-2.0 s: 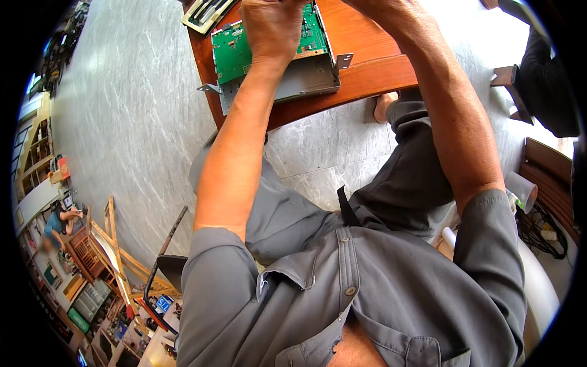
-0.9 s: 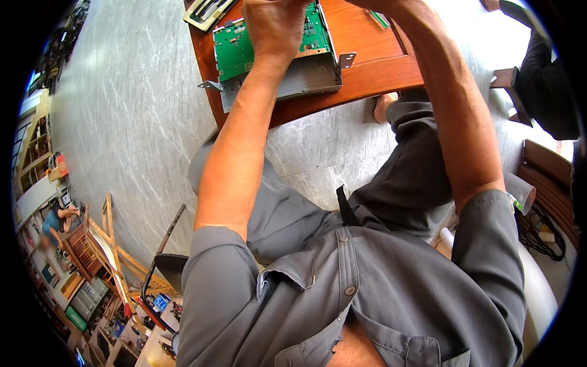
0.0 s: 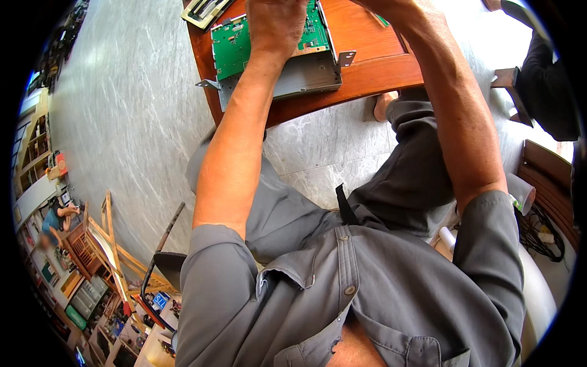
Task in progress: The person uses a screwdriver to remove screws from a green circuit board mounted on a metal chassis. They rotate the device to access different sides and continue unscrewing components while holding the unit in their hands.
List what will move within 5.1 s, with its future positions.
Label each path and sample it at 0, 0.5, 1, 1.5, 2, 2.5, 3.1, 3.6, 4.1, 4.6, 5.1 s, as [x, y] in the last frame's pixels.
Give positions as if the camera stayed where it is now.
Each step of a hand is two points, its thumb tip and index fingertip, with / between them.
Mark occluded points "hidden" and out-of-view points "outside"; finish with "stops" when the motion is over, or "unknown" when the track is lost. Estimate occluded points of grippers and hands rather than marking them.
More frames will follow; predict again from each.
metal chassis with green circuit board: [301, 46] [301, 46] [301, 46] [301, 46] [273, 57] [276, 57] [278, 62] [273, 55] [267, 50] [270, 52] [265, 48]
black-handled precision screwdriver: hidden hidden outside outside [287, 10] [292, 4] outside stops
left hand: outside [299, 20]/outside [321, 81]/[310, 47] [192, 25]/[183, 27] [205, 43]/[224, 64] [219, 52]/[229, 66] [228, 57]/[222, 44] [216, 48]/[213, 33] [211, 58]/[220, 42] [217, 56]/[217, 34] [216, 50]/[209, 21]
right hand: outside outside outside outside [320, 13]/[316, 9] [329, 9]/[321, 9] [339, 23]/[336, 19] [331, 40]/[332, 21] [332, 39]/[329, 5] [338, 35]/[340, 2] [334, 30]/outside

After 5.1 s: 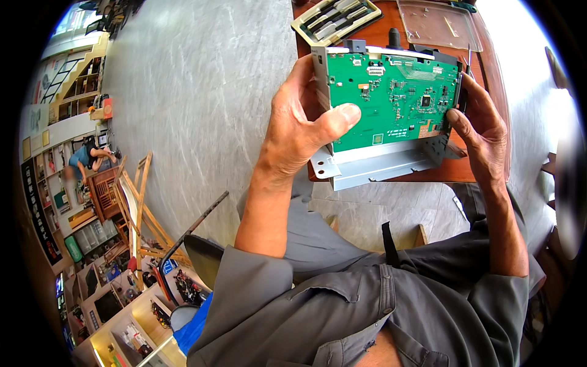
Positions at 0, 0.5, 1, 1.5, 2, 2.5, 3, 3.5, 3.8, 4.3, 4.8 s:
metal chassis with green circuit board: [390, 112] [382, 110] [381, 110] [386, 109] [384, 110] [381, 111] [393, 113] [395, 111] [401, 111] [404, 113] [401, 116]
black-handled precision screwdriver: [468, 70] [468, 70] [468, 70] [468, 70] [468, 70] [468, 70] [531, 100] [525, 121] [509, 116] [508, 113] [504, 114]
left hand: [361, 114]/[343, 55] [291, 62]/[338, 52] [338, 79]/[341, 53] [353, 100]/[341, 53] [356, 101]/[339, 52] [348, 97]/[338, 54] [347, 93]/[336, 50] [338, 98]/[328, 53] [344, 98]/[330, 49] [351, 100]/[330, 49] [353, 97]/[331, 46]

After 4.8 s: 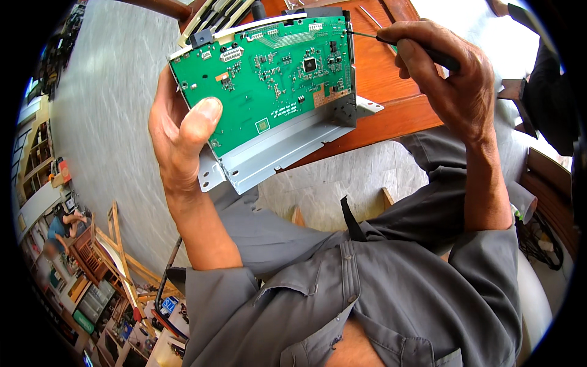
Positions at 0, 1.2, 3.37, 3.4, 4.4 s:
metal chassis with green circuit board: [271, 99] [318, 107] [316, 117] [315, 116] [311, 107]
black-handled precision screwdriver: [404, 44] [427, 88] [411, 63] [410, 62] [417, 77]
left hand: [212, 103]/[202, 55] [291, 139]/[255, 31] [305, 126]/[269, 31] [305, 125]/[270, 30] [304, 125]/[257, 30]
right hand: [401, 45]/[383, 33] [428, 72]/[404, 92] [415, 65]/[405, 52] [415, 65]/[406, 54] [422, 60]/[398, 69]

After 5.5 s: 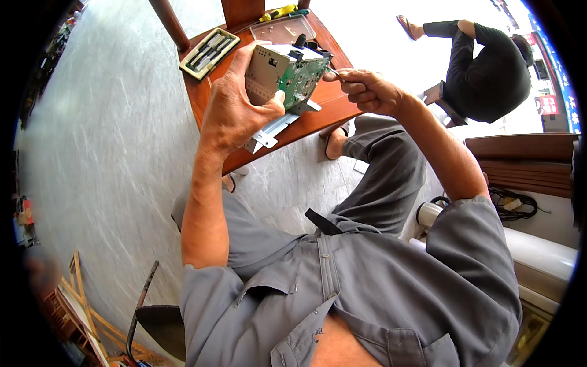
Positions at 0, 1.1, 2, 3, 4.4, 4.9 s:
right hand: [343, 71]/[328, 77] [340, 75]/[330, 63] [342, 73]/[341, 74] [350, 66]/[343, 78] [341, 73]/[339, 68] [350, 70]/[339, 83]

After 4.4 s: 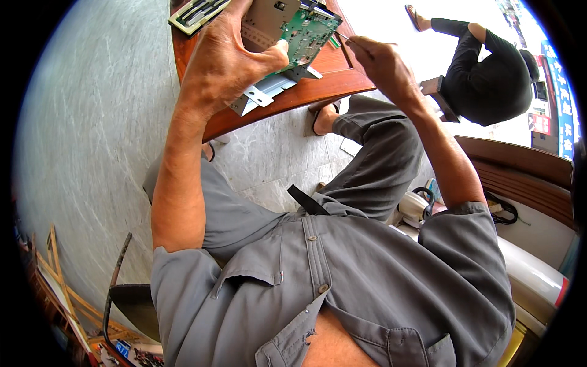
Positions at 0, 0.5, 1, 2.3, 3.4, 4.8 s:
metal chassis with green circuit board: [292, 39] [294, 40] [294, 40] [290, 37] [287, 36] [261, 41]
black-handled precision screwdriver: [354, 44] [354, 44] [360, 50] [351, 38] [350, 37] [358, 24]
left hand: [282, 43]/outside [285, 46]/outside [285, 45]/outside [282, 42]/outside [283, 39]/outside [245, 21]/[228, 2]
right hand: [350, 45]/[347, 40] [361, 44]/[346, 55] [361, 40]/[345, 51] [353, 39]/[358, 40] [351, 41]/[352, 38] [345, 27]/[343, 21]

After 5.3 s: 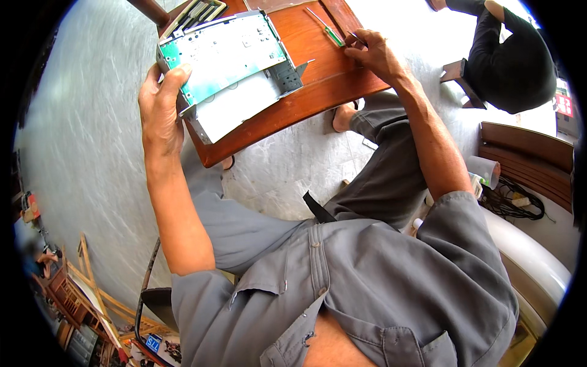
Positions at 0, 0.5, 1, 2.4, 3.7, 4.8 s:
metal chassis with green circuit board: [229, 73] [229, 76] [255, 71] [265, 61] stops
black-handled precision screwdriver: [360, 40] [353, 39] outside [323, 33] [316, 43] [309, 44]
left hand: [185, 63]/[183, 53] [180, 73]/[188, 63] [212, 74]/[215, 66] [262, 75]/[246, 28] [245, 59]/[244, 33] [279, 62]/[270, 26]
right hand: [347, 50]/[348, 43] [347, 44]/[355, 43] [284, 0]/outside [308, 51]/[314, 30] [316, 55]/[328, 54] [307, 52]/[304, 41]

